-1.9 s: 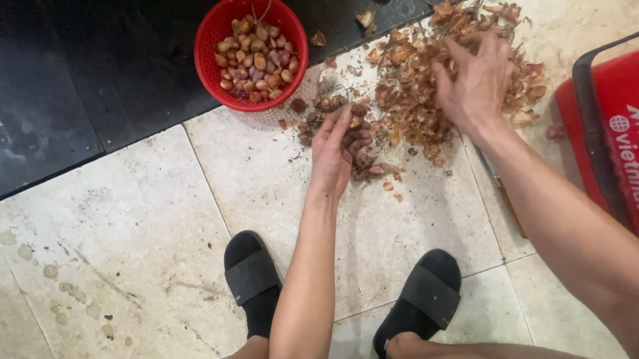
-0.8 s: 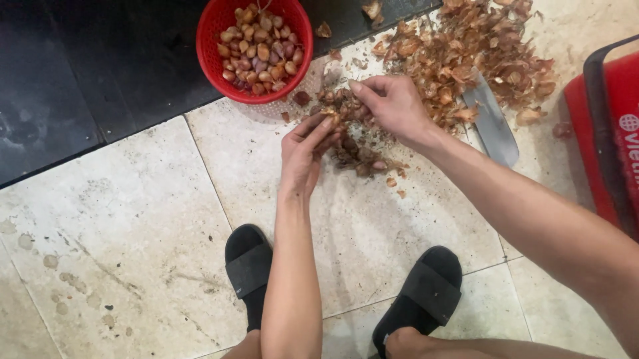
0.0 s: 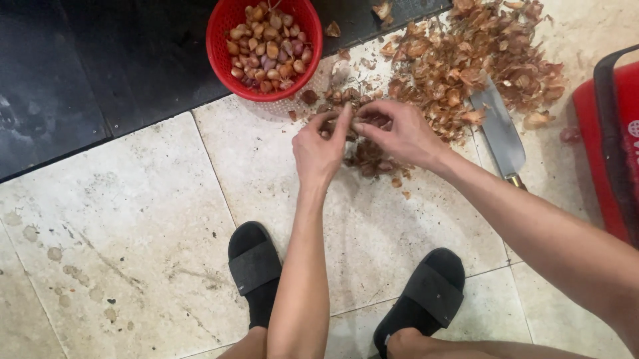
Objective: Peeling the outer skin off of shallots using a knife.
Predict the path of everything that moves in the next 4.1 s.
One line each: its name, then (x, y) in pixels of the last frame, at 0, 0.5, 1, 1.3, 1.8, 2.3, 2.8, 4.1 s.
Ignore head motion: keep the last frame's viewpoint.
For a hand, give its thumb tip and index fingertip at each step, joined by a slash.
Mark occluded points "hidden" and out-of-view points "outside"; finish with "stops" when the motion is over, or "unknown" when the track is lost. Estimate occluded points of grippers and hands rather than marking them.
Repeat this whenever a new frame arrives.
small brown shallot: (349, 122) (348, 111) (343, 114) (334, 118) hidden hidden hidden hidden
small brown shallot: hidden hidden hidden hidden (369, 154) (347, 108) (360, 106) hidden
left hand: (343, 111)/(334, 113) (332, 102)/(347, 111) (341, 114)/(345, 104) (330, 111)/(334, 105) (326, 113)/(321, 87) (334, 106)/(345, 96) (351, 111)/(349, 110) (365, 152)/(366, 148)
right hand: (359, 133)/(360, 124) (361, 116)/(356, 107) (353, 112)/(346, 100) (363, 97)/(356, 111) (367, 158)/(366, 147) (353, 119)/(352, 106) (363, 110)/(358, 101) (372, 125)/(370, 115)

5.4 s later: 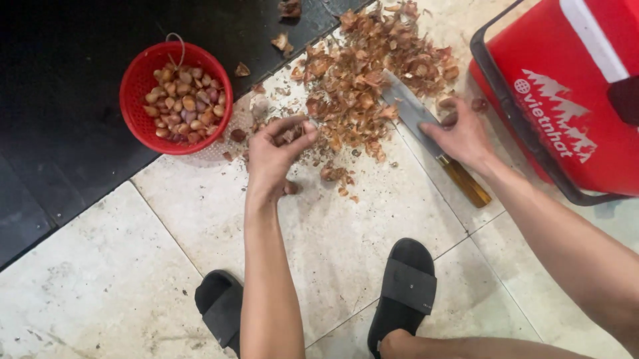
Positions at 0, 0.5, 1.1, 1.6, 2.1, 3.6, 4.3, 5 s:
knife with wooden handle: (433, 144) (439, 141) (377, 133) (373, 126) (375, 128) (393, 120) (402, 138) (393, 131)
small brown shallot: (308, 126) (334, 98) (333, 114) (334, 108) (335, 109) (346, 92) (335, 93) (350, 100)
left hand: (316, 138)/(307, 123) (332, 100)/(333, 91) (331, 110)/(332, 96) (333, 107)/(337, 96) (333, 105)/(340, 95) (332, 93)/(346, 90) (327, 98)/(327, 80) (349, 110)/(345, 95)
right hand: (425, 124)/(445, 105) (428, 104)/(434, 95) (355, 143)/(363, 81) (353, 138)/(355, 78) (358, 142)/(357, 79) (391, 117)/(364, 85) (377, 115)/(374, 84) (379, 120)/(365, 77)

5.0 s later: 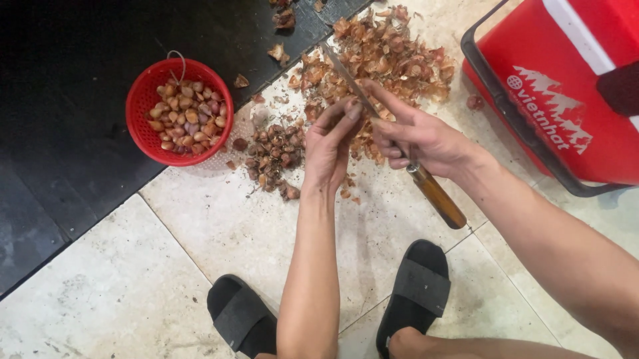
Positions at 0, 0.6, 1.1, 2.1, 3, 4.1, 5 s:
knife with wooden handle: (393, 136) (423, 135) (417, 139) (395, 150) (374, 141) (389, 133) (397, 150)
small brown shallot: (352, 107) (340, 111) hidden hidden hidden hidden hidden
small brown shallot: hidden hidden hidden (300, 142) (333, 117) (345, 97) hidden
left hand: (351, 116)/(348, 102) (344, 118)/(342, 107) (203, 103)/(199, 103) (315, 140)/(305, 134) (335, 118)/(334, 104) (336, 110)/(337, 92) (274, 125)/(265, 116)
right hand: (381, 125)/(367, 84) (394, 102)/(378, 73) (387, 121)/(407, 85) (365, 140)/(379, 92) (357, 151)/(349, 94) (385, 123)/(358, 93) (369, 126)/(372, 104)

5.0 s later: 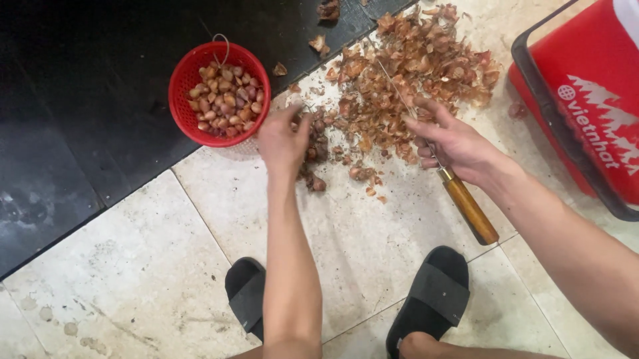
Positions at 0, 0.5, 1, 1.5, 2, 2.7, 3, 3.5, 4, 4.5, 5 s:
knife with wooden handle: (433, 152) (419, 149) (408, 138) (408, 137) (408, 132) (425, 127) (445, 112) (428, 139) (431, 128) (439, 118) (436, 129)
small brown shallot: (298, 119) (353, 102) (366, 107) (370, 107) (367, 112) (383, 86) (379, 90) (388, 97) (392, 97) (391, 87) (383, 103)
left hand: (310, 114)/(302, 105) (352, 107)/(352, 93) (364, 105)/(366, 90) (367, 106)/(368, 93) (361, 108)/(363, 97) (377, 101)/(374, 79) (367, 102)/(370, 76) (376, 103)/(378, 89) (378, 104)/(381, 90) (388, 106)/(382, 70) (386, 102)/(378, 106)
right hand: (409, 123)/(412, 103) (398, 136)/(399, 98) (389, 145)/(398, 85) (391, 144)/(392, 86) (394, 145)/(391, 88) (426, 121)/(399, 87) (443, 99)/(423, 66) (420, 135)/(397, 85) (434, 121)/(400, 98) (441, 111)/(413, 83) (431, 122)/(405, 85)

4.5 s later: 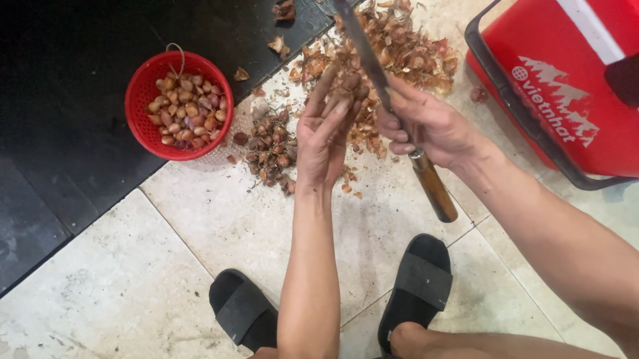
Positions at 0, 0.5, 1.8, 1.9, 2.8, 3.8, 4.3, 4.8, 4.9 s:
knife with wooden handle: (395, 112) (394, 123) (387, 130) (388, 130) (419, 95) (411, 137) (372, 134) (375, 129) (375, 128)
small brown shallot: (346, 85) (343, 101) hidden hidden hidden hidden hidden hidden hidden
small brown shallot: hidden hidden hidden hidden hidden (285, 113) (328, 108) (338, 98) (339, 97)
left hand: (345, 105)/(336, 69) (346, 100)/(340, 104) (330, 102)/(330, 91) (331, 103)/(332, 92) (315, 109)/(329, 90) (296, 111)/(285, 95) (328, 102)/(328, 87) (337, 103)/(335, 84) (336, 102)/(336, 87)
right hand: (395, 105)/(367, 79) (387, 116)/(360, 81) (380, 123)/(354, 81) (379, 122)/(354, 82) (418, 73)/(396, 65) (384, 112)/(380, 90) (355, 147)/(351, 81) (362, 138)/(356, 77) (362, 138)/(355, 81)

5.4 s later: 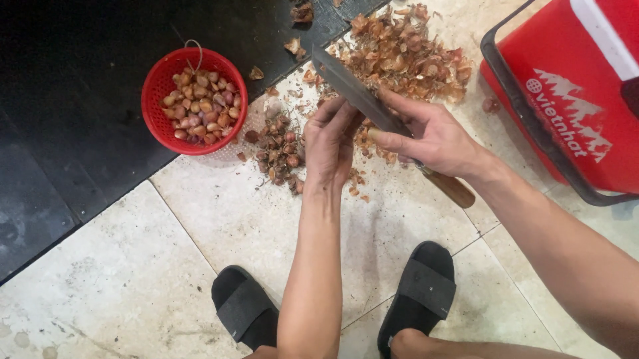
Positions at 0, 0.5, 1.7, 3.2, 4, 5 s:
knife with wooden handle: (392, 128) (401, 130) (401, 153) (415, 145) (410, 144) (398, 140)
small brown shallot: hidden hidden hidden hidden (286, 117) (337, 100)
left hand: (349, 106)/(352, 94) (342, 96)/(346, 78) (346, 103)/(333, 66) (284, 124)/(273, 111) (288, 119)/(284, 110) (336, 101)/(339, 91)
right hand: (379, 144)/(376, 90) (402, 124)/(375, 94) (380, 143)/(371, 94) (388, 126)/(395, 91) (385, 131)/(390, 94) (378, 138)/(380, 92)

